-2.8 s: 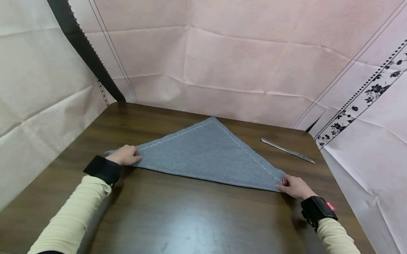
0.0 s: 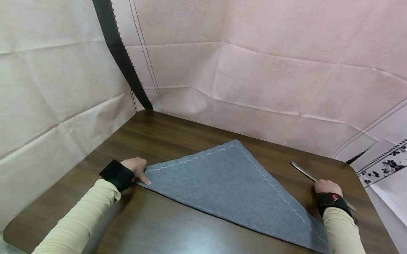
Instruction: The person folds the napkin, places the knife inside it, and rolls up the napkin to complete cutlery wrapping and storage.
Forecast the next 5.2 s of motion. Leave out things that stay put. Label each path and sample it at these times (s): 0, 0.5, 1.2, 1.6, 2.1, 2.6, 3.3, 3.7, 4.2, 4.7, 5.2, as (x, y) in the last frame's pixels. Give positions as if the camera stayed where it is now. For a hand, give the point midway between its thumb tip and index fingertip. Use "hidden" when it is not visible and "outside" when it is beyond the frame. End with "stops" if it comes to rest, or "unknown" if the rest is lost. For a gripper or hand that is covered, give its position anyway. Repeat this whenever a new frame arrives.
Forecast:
silver table knife: hidden (317, 183) (321, 187) (325, 187) (321, 186) (314, 185) (307, 185) (301, 184) (291, 183) (279, 184) (270, 185)

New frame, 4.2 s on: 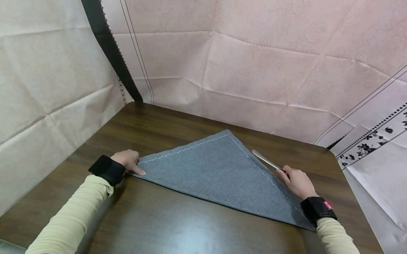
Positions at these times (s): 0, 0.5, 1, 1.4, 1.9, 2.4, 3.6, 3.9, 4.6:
silver table knife: (279, 169) (268, 170) (260, 172) (255, 173) (245, 175) (235, 177) (211, 189) stops
right hand: (278, 174) (268, 175) (262, 177) (257, 178) (246, 180) (236, 182) (213, 193) (212, 193) (216, 191)

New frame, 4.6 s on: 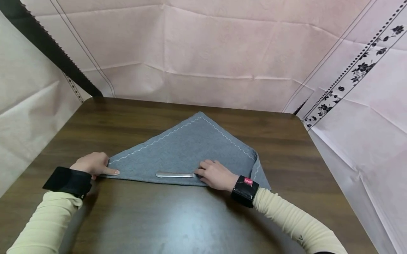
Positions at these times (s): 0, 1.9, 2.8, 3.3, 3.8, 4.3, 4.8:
silver table knife: (192, 176) (191, 175) (188, 178) (173, 188) stops
right hand: (196, 176) (252, 171) (205, 177) (175, 162) (129, 157) (133, 159) (145, 154)

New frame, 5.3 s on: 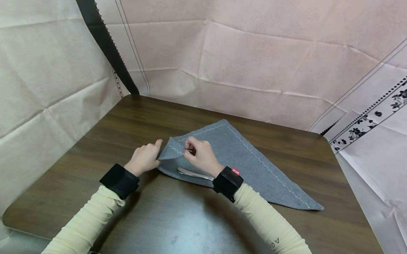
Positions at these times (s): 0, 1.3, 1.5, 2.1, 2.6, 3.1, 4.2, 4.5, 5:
left hand: (160, 151) (173, 159) (174, 160) (178, 169) (181, 173) (182, 174) (192, 160) (195, 160) (203, 146)
right hand: (186, 151) (224, 167) (228, 170) (236, 177) (239, 182) (239, 185) (242, 190) stops

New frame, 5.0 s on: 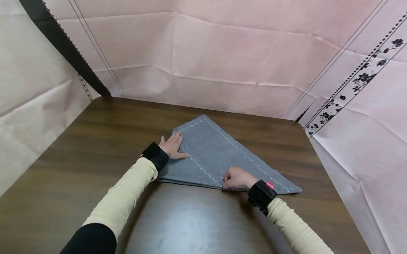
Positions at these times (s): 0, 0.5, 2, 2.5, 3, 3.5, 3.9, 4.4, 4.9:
left hand: (183, 145) (186, 152) (222, 186) (226, 191) (275, 183) (284, 175) (280, 170) (272, 162) (254, 152)
right hand: (225, 187) (225, 187) (282, 182) (293, 193) (291, 180) (285, 175) (268, 188) (264, 190) (254, 188)

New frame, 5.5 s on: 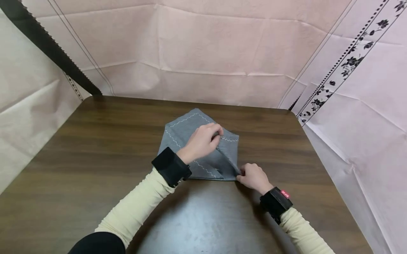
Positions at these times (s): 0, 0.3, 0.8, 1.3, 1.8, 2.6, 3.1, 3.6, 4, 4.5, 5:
left hand: (219, 136) (205, 136) (180, 141) (168, 144) (157, 159) (159, 169) (165, 182) (166, 184) unknown
right hand: (240, 178) (235, 178) (230, 179) (228, 179) (228, 182) (220, 178) (210, 156) (209, 143) (211, 142) (208, 173) (217, 182)

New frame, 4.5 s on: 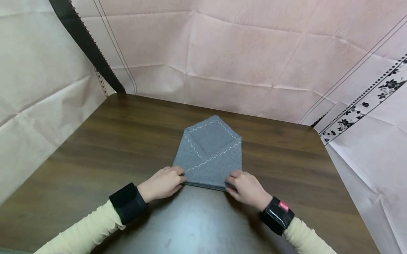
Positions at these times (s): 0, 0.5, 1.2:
left hand: (182, 184) (182, 182) (185, 175)
right hand: (226, 183) (234, 194) (232, 188)

